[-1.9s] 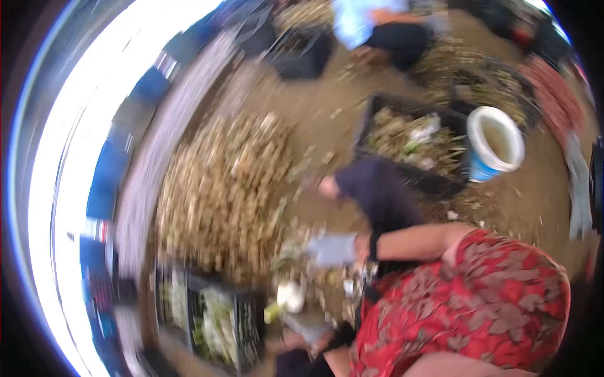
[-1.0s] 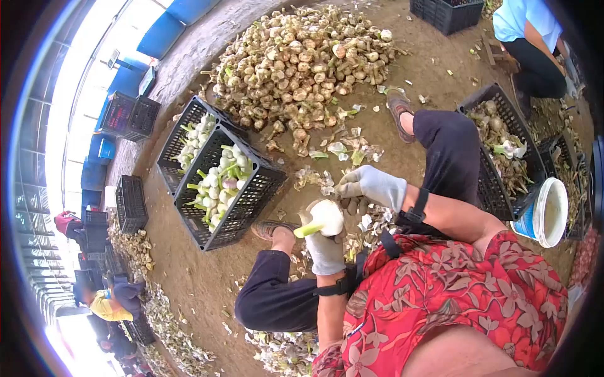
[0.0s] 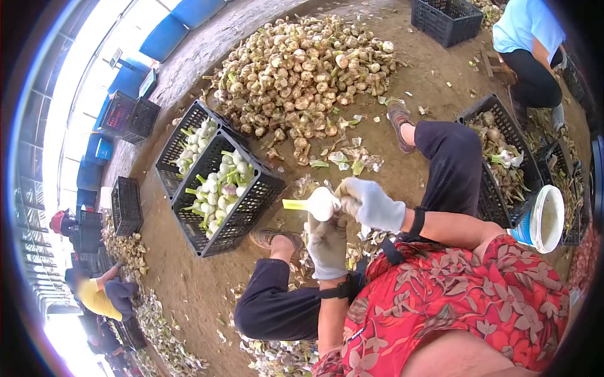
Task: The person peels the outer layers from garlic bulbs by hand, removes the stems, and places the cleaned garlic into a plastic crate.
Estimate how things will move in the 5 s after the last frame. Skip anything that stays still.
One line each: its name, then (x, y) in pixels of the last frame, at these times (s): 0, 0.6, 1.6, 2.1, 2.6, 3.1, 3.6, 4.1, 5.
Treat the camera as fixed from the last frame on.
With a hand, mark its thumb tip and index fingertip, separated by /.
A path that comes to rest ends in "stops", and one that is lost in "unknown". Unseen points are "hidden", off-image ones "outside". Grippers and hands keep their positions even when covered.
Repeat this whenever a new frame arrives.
large garlic bulb with green stem: (320, 204) (328, 219) (315, 231) (290, 215) (290, 202) (225, 197) hidden hidden hidden
garlic bulb with long green stem: (301, 156) (301, 156) (301, 156) (301, 156) (301, 156) (301, 156) (301, 151) (322, 140) (316, 165)
left hand: (312, 221)/(321, 204) (308, 213)/(331, 204) (296, 222)/(317, 210) (284, 206)/(297, 189) (284, 199)/(290, 190) (221, 198)/(232, 178) (309, 157)/(296, 156) (323, 151)/(315, 146) (317, 168)/(304, 163)
right hand: (343, 203)/(339, 198) (345, 222)/(338, 221) (340, 224)/(323, 211) (356, 240)/(343, 232) (347, 244)/(338, 242) (346, 188)/(343, 181) (363, 164)/(364, 157) (326, 139)/(333, 134) (317, 153)/(319, 162)

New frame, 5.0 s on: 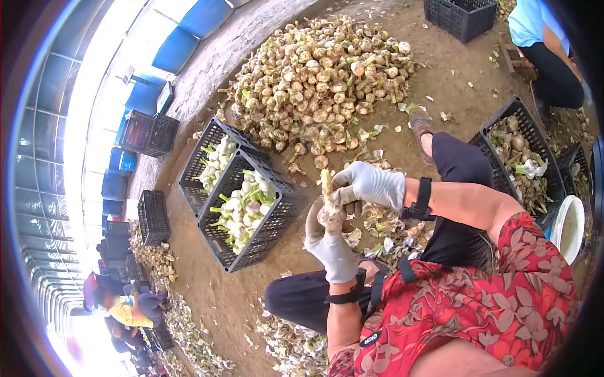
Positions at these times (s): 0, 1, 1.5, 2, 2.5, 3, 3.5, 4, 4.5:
garlic bulb with long green stem: (329, 211) (326, 203) (326, 221) (337, 226) (341, 242) (322, 237) (288, 207) (262, 183) (292, 189)
left hand: (331, 214)/(320, 201) (305, 212)/(333, 204) (301, 217)/(324, 201) (314, 220)/(336, 212) (328, 233)/(335, 224) (303, 240)/(309, 227) (279, 203)/(288, 195) (248, 183)/(253, 178) (291, 174)/(286, 168)
right hand: (330, 199)/(334, 204) (341, 196)/(335, 191) (338, 217)/(333, 221) (339, 188)/(333, 188) (349, 235)/(332, 215) (351, 204)/(350, 200) (303, 211)/(304, 199) (337, 150)/(346, 143) (333, 143)/(329, 147)

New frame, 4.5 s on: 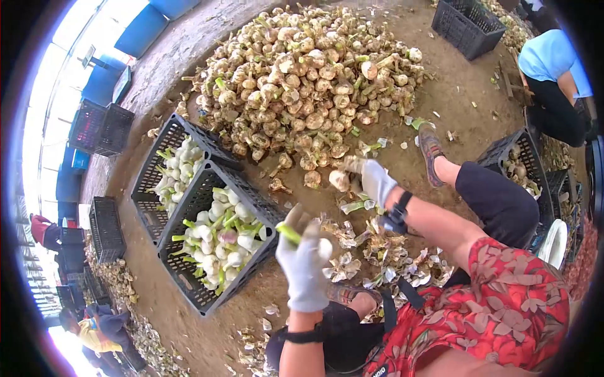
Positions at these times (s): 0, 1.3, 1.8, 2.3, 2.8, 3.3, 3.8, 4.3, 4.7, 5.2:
garlic bulb with long green stem: (319, 248) hidden (388, 314) (386, 303) (380, 309) (373, 286) (374, 282) (367, 287) (347, 276) (321, 258)
small garlic bulb with green stem: (340, 179) (366, 274) (388, 283) (388, 271) (392, 258) (394, 268) (387, 259) (373, 239) (380, 243) (386, 247)
left hand: (315, 224)/(299, 209) (335, 285)/(363, 257) (362, 289)/(391, 270) (366, 276)/(394, 266) (394, 300)/(386, 254) (394, 281)/(368, 248) (391, 276)/(372, 243) (370, 263)/(352, 235) (370, 254)/(362, 243) (332, 245)/(322, 237)
right hand: (345, 164)/(339, 168) (401, 277)/(385, 274) (419, 219)/(404, 196) (407, 231)/(405, 224) (406, 263)/(397, 244) (406, 279)/(388, 269) (384, 229)/(379, 212) (379, 262)/(353, 221) (388, 247)/(367, 218) (390, 269)/(361, 215)

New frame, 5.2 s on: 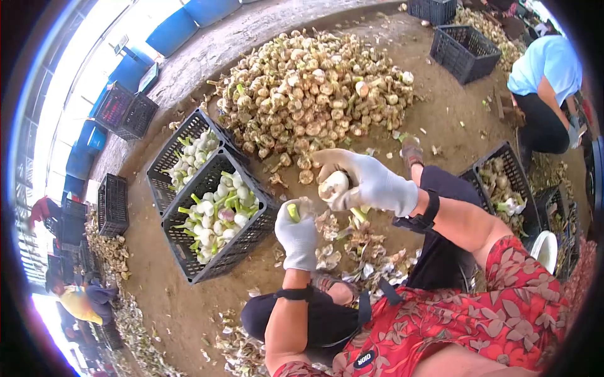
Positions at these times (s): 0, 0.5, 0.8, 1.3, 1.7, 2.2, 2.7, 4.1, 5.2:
garlic bulb with long green stem: (295, 215) (303, 228) (300, 232) (291, 228) (312, 231) (314, 226) (331, 234) (274, 194) hidden
small garlic bulb with green stem: (334, 187) (330, 199) (330, 204) (333, 190) (342, 197) (335, 196) (333, 204) (281, 189) hidden
left hand: (305, 205)/(298, 198) (321, 211)/(315, 200) (318, 215)/(315, 207) (303, 211)/(296, 199) (331, 214)/(328, 203) (314, 205)/(316, 190) (342, 215)/(326, 191) (272, 188)/(284, 184) (359, 245)/(356, 247)
right hand: (337, 204)/(317, 161) (335, 218)/(320, 190) (336, 219)/(320, 196) (340, 202)/(315, 180) (346, 215)/(323, 185) (342, 220)/(318, 183) (338, 210)/(320, 199) (366, 141)/(357, 149) (389, 155)/(378, 157)

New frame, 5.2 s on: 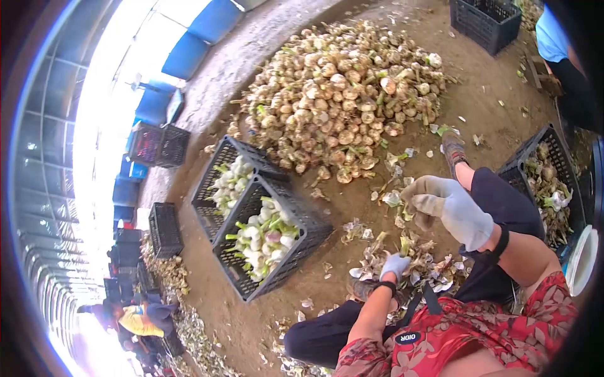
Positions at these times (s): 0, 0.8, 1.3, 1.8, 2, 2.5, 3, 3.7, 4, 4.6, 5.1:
garlic bulb with brown skin: hidden (386, 303) (389, 320) (386, 311) (386, 322) (390, 321) (392, 320) (392, 324) (392, 322) (385, 313) (381, 305)
left hand: (404, 254)/(402, 256) (394, 304)/(368, 291) (395, 334)/(372, 296) (370, 318)/(376, 293) (365, 322)/(386, 303) (365, 317)/(390, 301) (372, 325)/(375, 304) (370, 322)/(389, 306) (372, 320)/(391, 305) (363, 309)/(387, 303) (385, 313)/(357, 301)
right hand: (414, 201)/(404, 198) (382, 309)/(384, 297) (398, 313)/(390, 305) (387, 315)/(383, 301) (389, 320)/(385, 311) (393, 316)/(390, 312) (392, 323)/(389, 313) (393, 316)/(392, 309) (400, 313)/(394, 304) (395, 303)/(393, 294) (389, 299)/(386, 290)

